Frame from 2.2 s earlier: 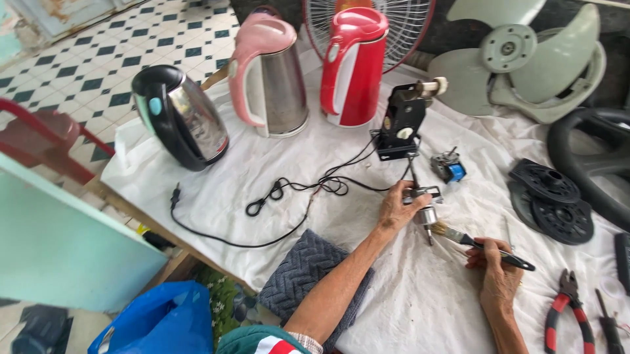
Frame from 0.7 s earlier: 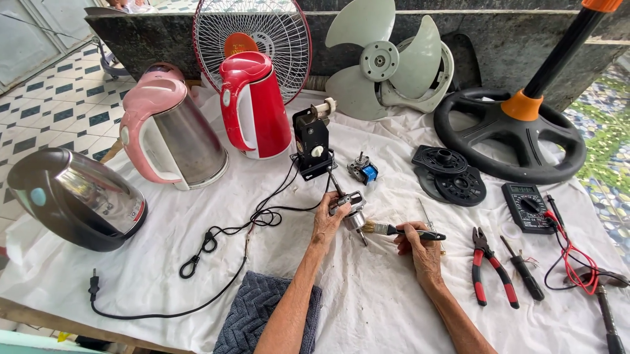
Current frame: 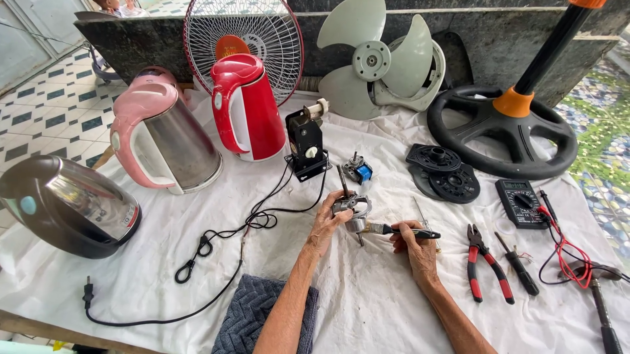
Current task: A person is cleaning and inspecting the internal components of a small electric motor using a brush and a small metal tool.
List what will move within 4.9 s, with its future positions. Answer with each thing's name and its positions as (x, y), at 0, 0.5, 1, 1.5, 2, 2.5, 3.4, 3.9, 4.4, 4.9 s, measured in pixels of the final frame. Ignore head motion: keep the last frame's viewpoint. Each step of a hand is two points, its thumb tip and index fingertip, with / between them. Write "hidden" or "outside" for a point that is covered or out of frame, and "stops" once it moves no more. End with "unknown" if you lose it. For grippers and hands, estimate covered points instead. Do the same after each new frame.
silver motor rotor and housing assembly: (351, 208) (353, 210) (355, 209) (360, 211) (357, 210) (363, 212) (359, 214) (362, 216) (360, 218) (354, 214)
black-handled paintbrush: (394, 230) (397, 223) (409, 213) (408, 191) (398, 187) (395, 200) (390, 221) (414, 205) (411, 215) (407, 219)
left hand: (355, 211)/(351, 191) (357, 212)/(352, 190) (356, 212)/(351, 190) (360, 221)/(353, 190) (358, 219)/(348, 192) (356, 218)/(352, 194) (364, 226)/(346, 191) (368, 243)/(357, 196) (367, 240)/(356, 195) (365, 232)/(352, 195)
right hand: (403, 223)/(395, 225) (406, 222)/(396, 219) (432, 213)/(414, 210) (414, 176)/(402, 187) (401, 184)/(397, 188) (384, 349)/outside (376, 225)/(377, 216) (416, 197)/(407, 202) (419, 205)/(408, 213) (412, 216)/(403, 219)

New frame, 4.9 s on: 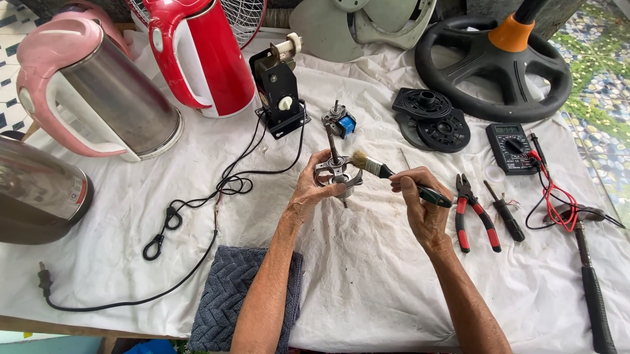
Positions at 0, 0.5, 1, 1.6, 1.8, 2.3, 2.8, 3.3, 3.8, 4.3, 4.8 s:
black-handled paintbrush: (399, 179) (382, 173) (380, 181) stops
left hand: (352, 194)/(336, 154) (347, 186)/(330, 155) (339, 173)/(323, 157) (338, 167)/(322, 160) (337, 166)/(321, 159) (339, 166)/(322, 159) (340, 165)/(323, 158) (340, 166)/(323, 159) (339, 167)/(323, 157) (345, 185)/(334, 151) (346, 183)/(334, 152)
right hand: (404, 176)/(393, 179) (377, 182)/(374, 173) (371, 191)/(367, 187) (373, 192)/(368, 187) stops

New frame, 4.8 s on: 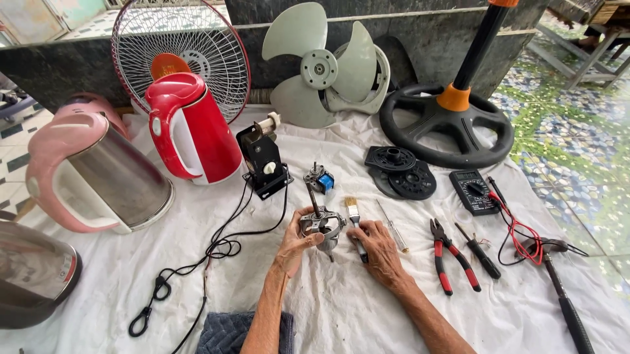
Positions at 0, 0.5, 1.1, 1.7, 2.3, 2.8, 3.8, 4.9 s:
black-handled paintbrush: (357, 230) (357, 229) (360, 228) (387, 213) (368, 226) (377, 218) (385, 219) (345, 246)
left hand: (326, 235)/(314, 207) (325, 240)/(317, 208) (320, 232)/(313, 209) (315, 222)/(305, 215) (316, 226)/(306, 212) (320, 231)/(311, 211) (310, 218)/(302, 215) (307, 213)/(302, 219)
right hand: (357, 239)/(348, 236) (354, 238)/(347, 231) (353, 235)/(349, 222) (401, 207)/(388, 206) (373, 216)/(365, 220) (385, 209)/(375, 213) (398, 211)/(386, 215) (340, 254)/(334, 246)

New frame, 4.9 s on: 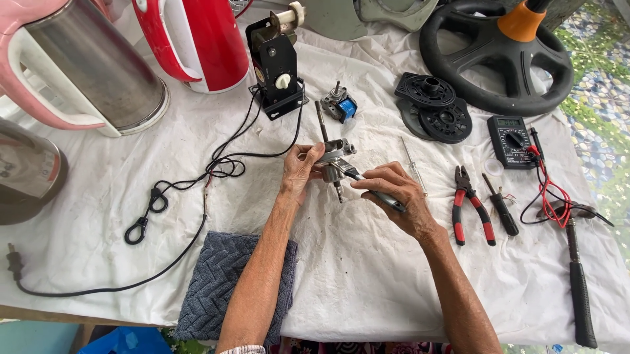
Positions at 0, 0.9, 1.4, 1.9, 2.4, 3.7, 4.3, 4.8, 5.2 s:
silver motor rotor and housing assembly: (332, 160) (326, 155) (313, 146) (311, 142) (311, 140) (307, 138) (336, 154) (350, 165) (353, 167)
black-handled paintbrush: (368, 185) (379, 173) (370, 188) (364, 188) (366, 186) (363, 185) (383, 207) (382, 223) (380, 226)
left hand: (325, 142)/(316, 147) (316, 139)/(309, 147) (295, 134)/(296, 147) (291, 133)/(293, 145) (288, 134)/(291, 143) (278, 135)/(294, 136) (313, 144)/(324, 141) (332, 159)/(342, 144) (332, 158)/(345, 143)
right hand: (361, 192)/(356, 184) (373, 181)/(369, 176) (371, 188)/(366, 188) (364, 188)/(357, 189) (368, 181)/(360, 183) (362, 185)/(355, 185) (382, 169)/(365, 174) (361, 182)/(354, 179) (355, 190)/(358, 187)

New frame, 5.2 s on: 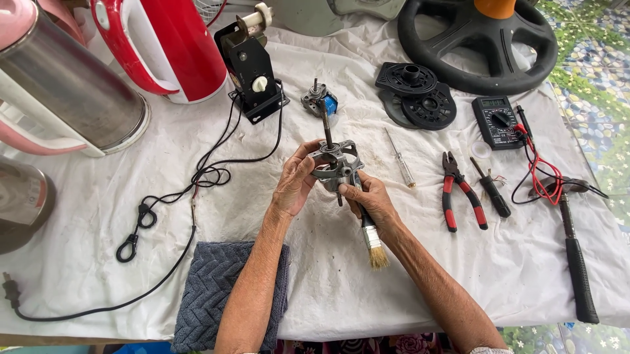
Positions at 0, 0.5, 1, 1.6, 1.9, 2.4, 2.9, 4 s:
black-handled paintbrush: (367, 221) (362, 212) (364, 207) (399, 171) (396, 169) (392, 156) (379, 162) (395, 163)
left hand: (311, 159)/(324, 142) (336, 176)/(329, 141) (337, 167)/(325, 147) (329, 158)/(317, 147) (329, 158)/(317, 146) (327, 156)/(315, 148) (329, 157)/(314, 151) (339, 167)/(323, 145)
right hand: (339, 188)/(342, 185) (338, 184)/(360, 176) (341, 182)/(360, 168) (426, 142)/(412, 145) (412, 146)/(398, 156) (415, 144)/(407, 149) (387, 155)/(385, 158) (420, 145)/(410, 157)

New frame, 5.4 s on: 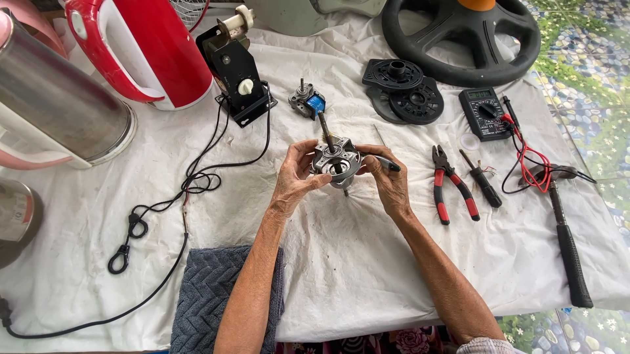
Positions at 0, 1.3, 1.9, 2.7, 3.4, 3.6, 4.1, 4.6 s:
silver motor rotor and housing assembly: (337, 162) (308, 153) (326, 162) (300, 149) (301, 152) (300, 152) (301, 154) (294, 157)
black-handled paintbrush: (369, 156) (395, 140) (382, 166) (395, 153) (375, 157) stops
left hand: (334, 183)/(317, 145) (330, 172)/(288, 129) (345, 185)/(311, 136) (320, 163)/(281, 131) (313, 155)/(284, 135) (312, 155)/(285, 137) (314, 155)/(288, 136) (314, 161)/(289, 136)
right hand: (367, 153)/(360, 147) (427, 135)/(408, 139) (398, 151)/(379, 161) (417, 137)/(397, 149) (392, 144)/(378, 151) (386, 144)/(375, 151) (385, 147)/(372, 156) (390, 150)/(382, 157)

